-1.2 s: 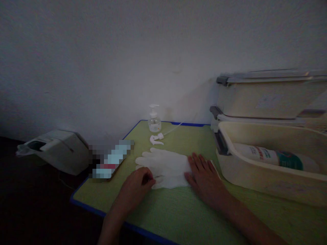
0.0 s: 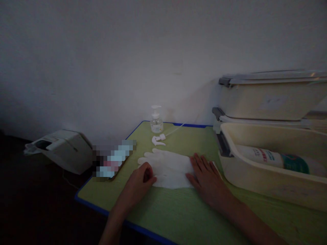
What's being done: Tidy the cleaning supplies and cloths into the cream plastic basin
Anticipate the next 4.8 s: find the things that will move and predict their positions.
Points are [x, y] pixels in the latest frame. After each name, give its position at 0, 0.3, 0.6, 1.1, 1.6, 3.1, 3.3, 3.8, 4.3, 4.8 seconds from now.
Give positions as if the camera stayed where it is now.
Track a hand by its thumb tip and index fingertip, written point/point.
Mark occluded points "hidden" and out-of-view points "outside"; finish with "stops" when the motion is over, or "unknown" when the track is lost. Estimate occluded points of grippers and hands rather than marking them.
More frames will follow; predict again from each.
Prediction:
left hand: [154, 176]/[151, 177] [156, 178]/[154, 173] [156, 182]/[155, 174] [156, 177]/[154, 172] [154, 178]/[154, 164] [167, 173]/[168, 170] [167, 173]/[164, 170] [168, 170]/[168, 166] [169, 170]/[169, 162] [168, 170]/[168, 158]
right hand: [187, 173]/[191, 158] [188, 173]/[191, 157] [194, 171]/[189, 163] [178, 198]/[170, 185] [177, 201]/[168, 185] [180, 198]/[172, 190] [180, 199]/[173, 192] [181, 197]/[173, 191] [181, 195]/[173, 191] [183, 194]/[173, 187]

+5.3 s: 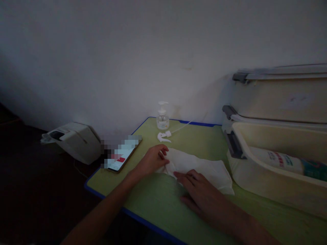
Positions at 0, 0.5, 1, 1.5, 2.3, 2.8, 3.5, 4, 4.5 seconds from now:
white rubber glove: [184, 165] [183, 164] [184, 163] [183, 164] [186, 163] [187, 169] [188, 171] stops
left hand: [168, 161]/[168, 153] [145, 163]/[142, 166] [146, 160]/[143, 163] [143, 160]/[145, 158] [180, 192]/[178, 166] [185, 201]/[184, 173] [182, 200]/[185, 174] [183, 198]/[185, 173] [195, 197]/[186, 171]
right hand: [182, 197]/[174, 178] [179, 198]/[171, 178] [180, 197]/[172, 178] [180, 197]/[172, 178] [179, 199]/[170, 175] [226, 189]/[210, 185] [232, 189]/[225, 188] [228, 191]/[221, 183] [232, 188]/[225, 187]

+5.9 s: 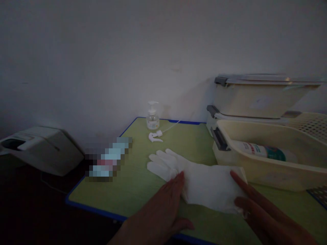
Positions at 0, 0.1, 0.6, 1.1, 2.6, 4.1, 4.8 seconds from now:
white rubber glove: [192, 181] [190, 180] [176, 168] [162, 172] [168, 171] [170, 174] [168, 172]
left hand: [187, 224]/[184, 179] [184, 218]/[185, 181] [175, 228]/[183, 190] [175, 232]/[180, 195] [170, 222]/[180, 190] [155, 187]/[163, 180] [151, 179]/[159, 174]
right hand: [245, 214]/[227, 189] [244, 208]/[222, 183] [191, 159]/[178, 158] [155, 153]/[154, 157] [155, 154]/[153, 154] [153, 159]/[151, 157] [158, 151]/[154, 152]

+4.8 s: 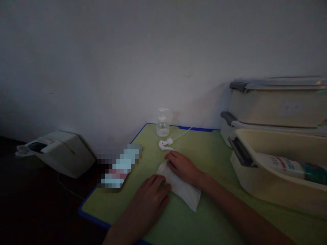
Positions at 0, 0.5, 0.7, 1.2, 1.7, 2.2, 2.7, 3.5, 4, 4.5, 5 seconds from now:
white rubber glove: [181, 186] [184, 182] [186, 186] [185, 182] [187, 183] [187, 185] [186, 182] [197, 186] [196, 190] [194, 185] [194, 185]
left hand: [164, 194]/[171, 188] [170, 186]/[174, 182] [179, 178]/[185, 173] [185, 185]/[186, 167] unknown
right hand: [170, 162]/[166, 163] [197, 163]/[189, 168] [194, 179]/[183, 176] [189, 196]/[184, 177] [205, 211]/[189, 187] [198, 193]/[186, 188] [200, 191]/[186, 186] [216, 168]/[210, 176] [209, 174]/[201, 170] [207, 190]/[208, 195] [216, 202]/[212, 200]

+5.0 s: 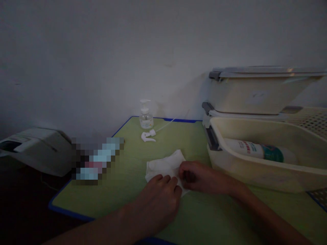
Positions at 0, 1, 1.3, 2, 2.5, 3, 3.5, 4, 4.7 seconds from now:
white rubber glove: [169, 171] [168, 177] [168, 177] [169, 177] [169, 177] [170, 176] [171, 173] stops
left hand: [175, 200]/[175, 197] [173, 170]/[175, 171] [173, 171]/[175, 171] [179, 170]/[178, 166] [178, 172]/[180, 175] [178, 173]/[181, 162] [177, 167]/[171, 141] [178, 162]/[171, 141] [176, 162]/[174, 155]
right hand: [187, 184]/[183, 182] [187, 180]/[186, 177] [185, 180]/[184, 183] [188, 179]/[187, 181] [185, 177]/[185, 179] [182, 177]/[183, 158] [184, 167]/[185, 149] [183, 167]/[183, 145] [184, 166]/[180, 147]

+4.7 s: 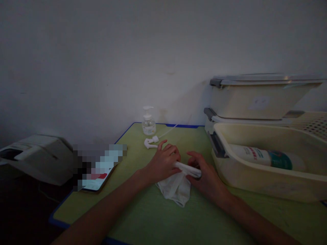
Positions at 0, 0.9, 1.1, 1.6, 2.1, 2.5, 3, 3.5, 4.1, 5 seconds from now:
white rubber glove: [178, 180] [180, 175] [180, 176] [180, 181] [179, 177] [179, 180] [183, 176] [185, 174] [185, 174] [176, 182]
left hand: [181, 169]/[179, 162] [168, 181]/[173, 149] [167, 183]/[171, 147] [168, 183]/[172, 148] [168, 183]/[171, 148] [167, 184]/[175, 150] [181, 173]/[184, 173] [176, 197]/[181, 190] [179, 193]/[189, 182] [166, 159]/[163, 158]
right hand: [190, 174]/[185, 154] [194, 173]/[189, 169] [194, 173]/[188, 170] [192, 179]/[185, 177] [189, 174]/[186, 176] [193, 176]/[186, 176] [191, 164]/[191, 163] [191, 164]/[192, 163] [191, 164]/[193, 165] [188, 179]/[183, 185]

